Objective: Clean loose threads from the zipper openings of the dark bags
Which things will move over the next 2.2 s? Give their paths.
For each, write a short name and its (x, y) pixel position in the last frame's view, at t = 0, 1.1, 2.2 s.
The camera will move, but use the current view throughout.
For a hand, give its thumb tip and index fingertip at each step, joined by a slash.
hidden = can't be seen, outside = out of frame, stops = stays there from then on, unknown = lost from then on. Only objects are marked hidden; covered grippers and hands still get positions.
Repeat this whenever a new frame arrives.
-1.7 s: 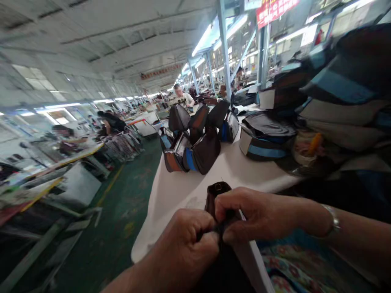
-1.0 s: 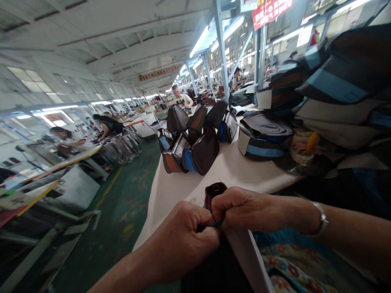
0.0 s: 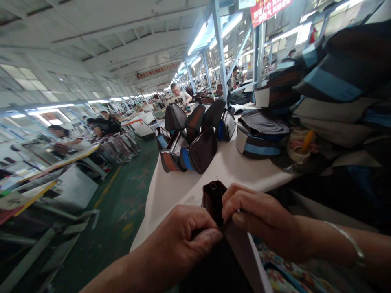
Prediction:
dark bag with beige stripe: (223, 252) (224, 244) (217, 245)
left hand: (218, 232)/(211, 247) (212, 227)/(201, 238) (218, 223)/(212, 244)
right hand: (235, 217)/(227, 221) (229, 223)/(241, 224) (232, 220)/(221, 218)

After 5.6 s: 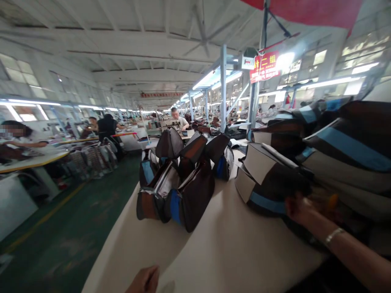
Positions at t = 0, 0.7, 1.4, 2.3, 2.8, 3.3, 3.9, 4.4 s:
dark bag with brown and blue stripes: (194, 150) (190, 149) (212, 186) outside outside outside outside outside
right hand: (285, 192)/(284, 201) (193, 144)/(197, 142) (195, 132)/(205, 130) unknown

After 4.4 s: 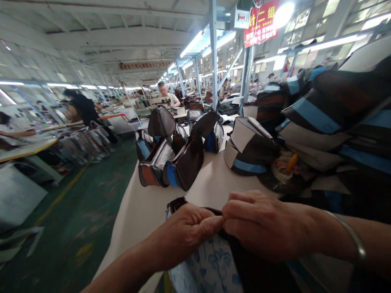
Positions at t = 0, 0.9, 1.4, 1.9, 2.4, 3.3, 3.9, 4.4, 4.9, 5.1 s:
dark bag with brown and blue stripes: (226, 256) (228, 248) (174, 291) (182, 287) (190, 275) (192, 276) (194, 272) (196, 270) stops
right hand: (235, 235)/(242, 244) (215, 215)/(224, 216) (181, 292)/(181, 255) (185, 282)/(186, 270) (185, 256)/(190, 260) (190, 280)/(191, 259) (190, 261)/(191, 258) (195, 255)/(191, 257) (193, 252)/(186, 254) (190, 255)/(185, 264)

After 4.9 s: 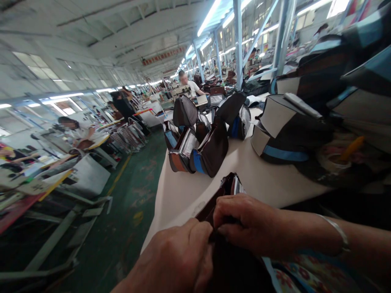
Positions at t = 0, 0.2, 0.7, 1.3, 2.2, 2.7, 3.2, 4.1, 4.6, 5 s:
dark bag with brown and blue stripes: (231, 248) (231, 248) (230, 247) (227, 249) (240, 252) (233, 255) (222, 214) (204, 235) (252, 247) (250, 243)
left hand: (204, 244)/(209, 251) (202, 245)/(211, 253) (199, 234)/(206, 240) (205, 241)/(206, 250) (235, 255)/(222, 272) (230, 249)/(217, 271) (210, 198)/(211, 204) (258, 283)/(241, 261) (254, 233)/(250, 236) (250, 224)/(252, 235)
right hand: (227, 232)/(221, 233) (224, 235)/(220, 242) (226, 234)/(218, 238) (232, 238)/(227, 244) (237, 257)/(252, 262) (244, 218)/(238, 213) (259, 227)/(266, 229) (253, 253)/(252, 240) (263, 235)/(260, 230) (260, 227)/(261, 226)

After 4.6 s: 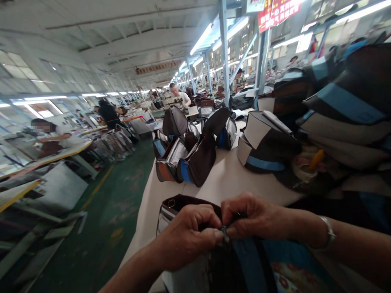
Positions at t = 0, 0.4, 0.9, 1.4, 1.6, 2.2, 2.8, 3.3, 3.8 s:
dark bag with brown and blue stripes: (220, 251) (220, 248) (223, 257) (239, 251) (226, 252) (207, 277) (213, 262) (217, 259) (212, 262)
left hand: (223, 238)/(220, 241) (221, 230)/(223, 240) (229, 244)/(217, 260) (218, 234)/(217, 244) (197, 236)/(192, 253) (208, 267)/(199, 276) (205, 256)/(199, 268) (196, 247)/(192, 266) (206, 240)/(195, 267)
right hand: (229, 239)/(229, 235) (230, 232)/(231, 231) (242, 236)/(235, 242) (236, 232)/(240, 231) (232, 260)/(217, 231) outside/(207, 244) (211, 256)/(210, 241) (212, 242)/(208, 239) (227, 268)/(219, 261)

